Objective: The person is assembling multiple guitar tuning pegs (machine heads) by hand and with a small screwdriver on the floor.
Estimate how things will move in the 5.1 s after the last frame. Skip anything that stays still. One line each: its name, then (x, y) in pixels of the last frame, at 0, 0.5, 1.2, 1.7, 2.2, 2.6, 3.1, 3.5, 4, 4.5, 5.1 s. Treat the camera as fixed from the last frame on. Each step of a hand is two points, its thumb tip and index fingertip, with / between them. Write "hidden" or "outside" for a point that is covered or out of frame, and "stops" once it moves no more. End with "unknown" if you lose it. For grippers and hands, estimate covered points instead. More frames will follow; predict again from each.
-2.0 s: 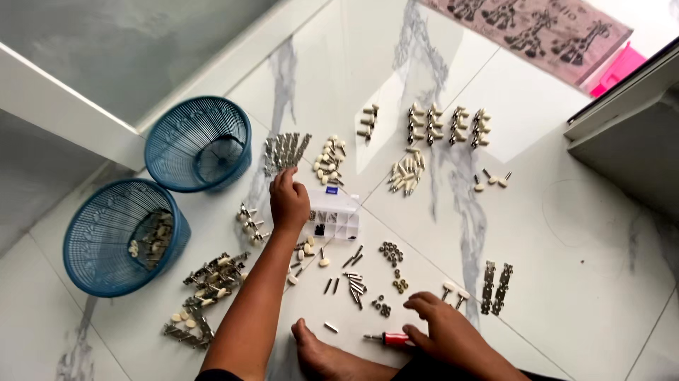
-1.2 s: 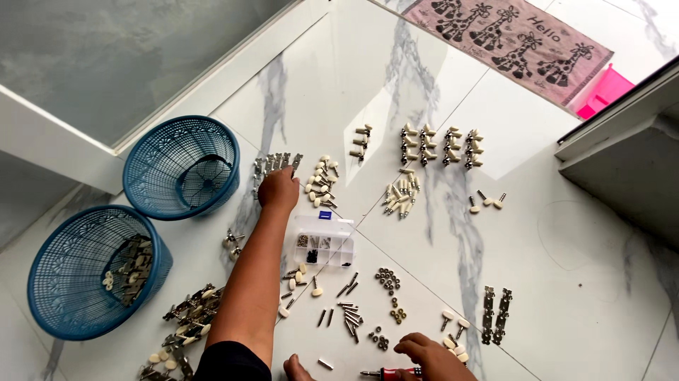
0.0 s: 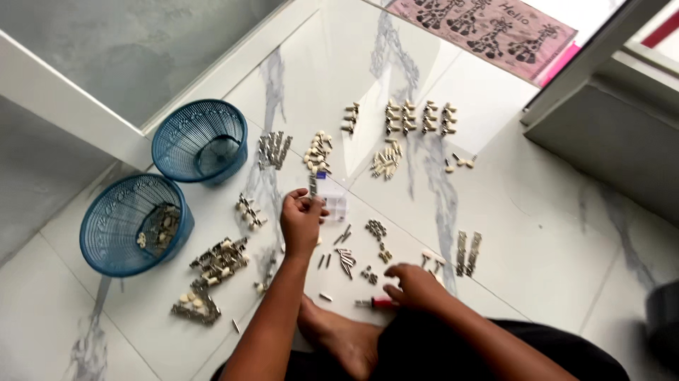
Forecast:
metal tuner base plate: (313, 188) (356, 311) (341, 278) (346, 279) (347, 282) (348, 281) (348, 281) (350, 286) (346, 283) (347, 284) (342, 279)
left hand: (315, 198)/(307, 195) (356, 295)/(354, 284) (346, 275)/(346, 268) (352, 278)/(355, 271) (351, 278)/(355, 270) (351, 280)/(357, 270) (351, 279)/(356, 268) (354, 279)/(358, 271) (353, 280)/(359, 273) (352, 279)/(357, 271) (349, 273)/(354, 265)
right hand: (387, 288)/(385, 275) (405, 276)/(403, 272) (393, 257)/(393, 255) (431, 229)/(429, 224) (452, 234)/(452, 231) (509, 216)/(505, 216) (502, 215)/(498, 215) (478, 215)/(475, 216) (471, 217)/(469, 218) (467, 217)/(465, 217) (441, 225)/(439, 225)

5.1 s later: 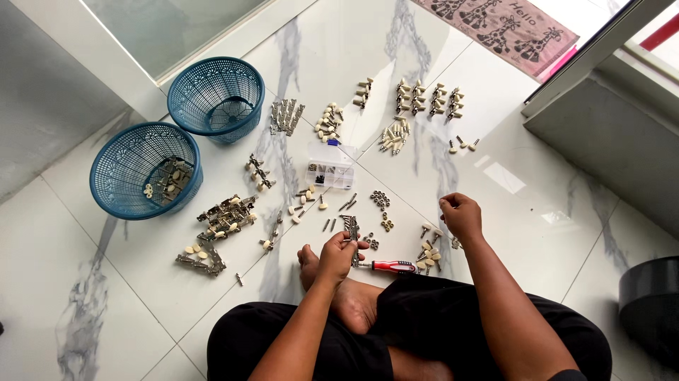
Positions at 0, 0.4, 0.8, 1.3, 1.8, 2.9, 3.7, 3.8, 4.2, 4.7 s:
metal tuner base plate: (353, 241) (352, 238) (344, 233) (346, 235) (327, 227) (347, 232) (350, 232) (350, 232) (352, 233) (354, 236)
tuning key with cream knob and metal shaft: (452, 147) (452, 147) (452, 147) (452, 147) (452, 147) (453, 142) (440, 163) (438, 166) (399, 191) (362, 226)
left hand: (354, 243)/(358, 236) (353, 240)/(358, 233) (344, 237)/(349, 229) (347, 237)/(350, 230) (326, 228)/(328, 221) (347, 234)/(349, 230) (348, 233)/(352, 228) (349, 233)/(354, 228) (352, 234)/(355, 228) (354, 240)/(358, 234)
right hand: (443, 202)/(441, 202) (436, 202)/(434, 202) (429, 211)/(426, 208) (392, 208)/(390, 204) (356, 208)/(353, 206) (450, 165)/(444, 150) (446, 172)/(443, 170) (444, 173)/(441, 170) (403, 197)/(400, 191) (364, 230)/(364, 223)

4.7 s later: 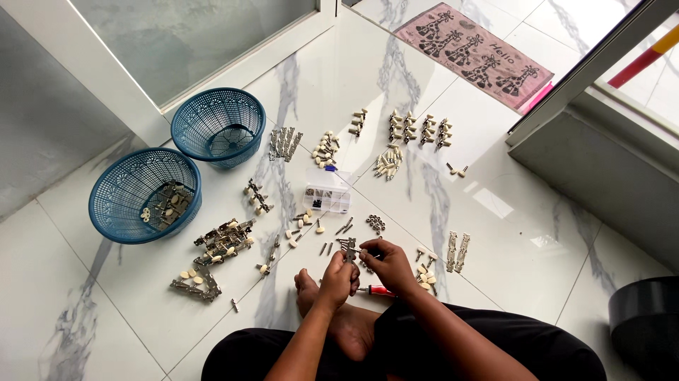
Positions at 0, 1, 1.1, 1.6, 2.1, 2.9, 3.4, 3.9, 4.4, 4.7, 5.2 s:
metal tuner base plate: (351, 261) (353, 267) (352, 268) (352, 267) (354, 267) (355, 262) (354, 257) (359, 256) (351, 253) (354, 252) (348, 245)
tuning key with cream knob and metal shaft: (360, 251) (360, 251) (361, 251) (364, 250) (378, 240) (378, 236) (372, 238) (387, 248) (372, 245) (372, 243) (364, 256)
left hand: (351, 266)/(355, 259) (348, 255)/(359, 263) (348, 255)/(359, 263) (347, 254)/(360, 263) (349, 260)/(364, 259) (355, 274)/(364, 251) (352, 264)/(357, 248) (355, 262)/(365, 258) (350, 260)/(358, 251) (353, 258)/(360, 249) (347, 255)/(356, 245)
right hand: (361, 255)/(361, 248) (361, 257)/(363, 251) (362, 256)/(364, 250) (365, 251)/(363, 245) (377, 241)/(372, 235) (374, 239)/(375, 232) (370, 245)/(373, 237) (391, 251)/(389, 248) (379, 247)/(376, 246) (377, 249)/(376, 245) (372, 256)/(371, 253)

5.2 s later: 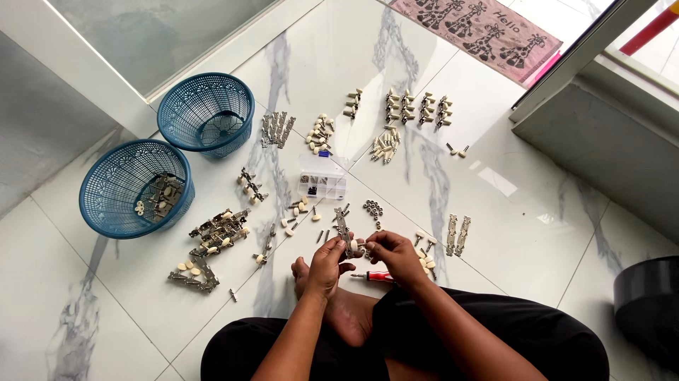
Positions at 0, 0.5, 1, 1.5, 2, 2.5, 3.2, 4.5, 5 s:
metal tuner base plate: (344, 233) (350, 233) (351, 234) (346, 234) (348, 240) (348, 239) (356, 231) (338, 264) (337, 268)
tuning key with cream knob and metal shaft: (358, 246) (353, 253) (357, 248) (354, 255) (354, 256) (354, 257) (358, 249) (338, 281) (331, 288)
left hand: (343, 243)/(352, 233) (347, 243)/(358, 236) (352, 241)/(362, 238) (353, 241)/(353, 241) (352, 241)/(353, 245) (351, 241)/(353, 245) (359, 252)/(356, 226) (320, 266)/(332, 225) (307, 263)/(327, 228)
right hand: (368, 243)/(367, 240) (361, 254)/(360, 251) (359, 252)/(356, 247) (361, 253)/(358, 253) (359, 255)/(359, 254) (360, 255)/(358, 252) (367, 246)/(365, 244) (346, 282)/(344, 282) (345, 293)/(345, 273)

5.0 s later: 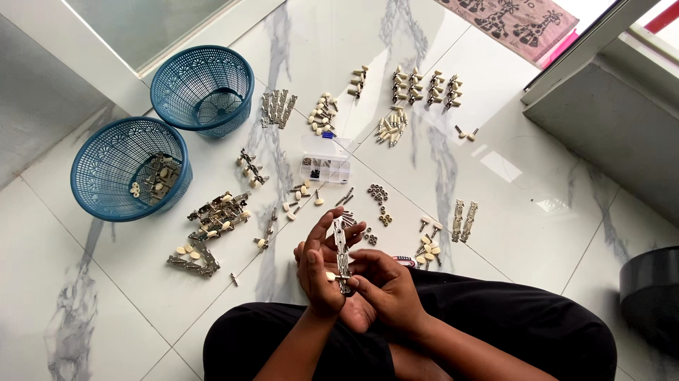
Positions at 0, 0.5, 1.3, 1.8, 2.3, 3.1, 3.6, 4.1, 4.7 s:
metal tuner base plate: (343, 256) (341, 261) (376, 223) (368, 222) (365, 222) (362, 229) (360, 225) (343, 249) (344, 257)
tuning key with cream knob and metal shaft: (335, 276) (334, 287) (363, 242) (366, 248) (367, 247) (365, 252) (358, 248) (339, 266) (338, 267)
left hand: (312, 251)/(333, 215) (311, 268)/(328, 217) (360, 247)/(365, 232) (360, 248)/(365, 239) (366, 250)/(365, 246) (366, 255)/(366, 250) (342, 231)/(360, 218) (336, 215)/(346, 229) (341, 213)/(345, 234)
right hand: (351, 282)/(351, 261) (352, 288)/(348, 265) (378, 248)/(376, 239) (376, 250)/(372, 239) (378, 249)/(375, 240) (374, 252)/(372, 245) (368, 249)/(368, 238) (350, 267)/(351, 256) (348, 263)/(346, 258)

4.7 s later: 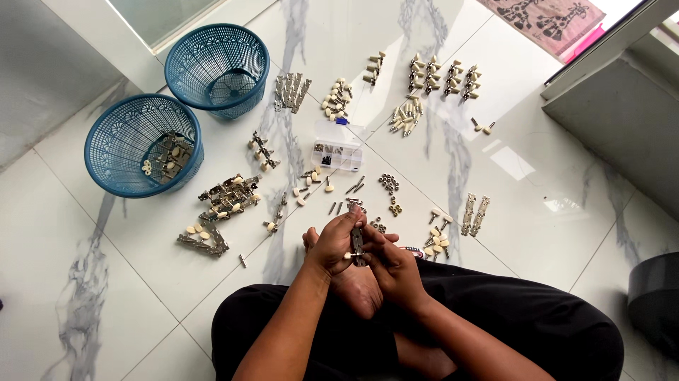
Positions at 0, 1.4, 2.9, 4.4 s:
metal tuner base plate: (358, 244) (345, 261) (390, 221) (391, 228)
tuning key with cream knob and metal shaft: (351, 255) (341, 275) (399, 226) (399, 227)
left hand: (357, 201)/(359, 223) (318, 191)/(322, 218) (365, 215)/(371, 209) (387, 238)/(397, 251)
right hand: (362, 251)/(359, 246) (355, 270)/(347, 275) (400, 231)/(390, 228) (404, 231)/(401, 227)

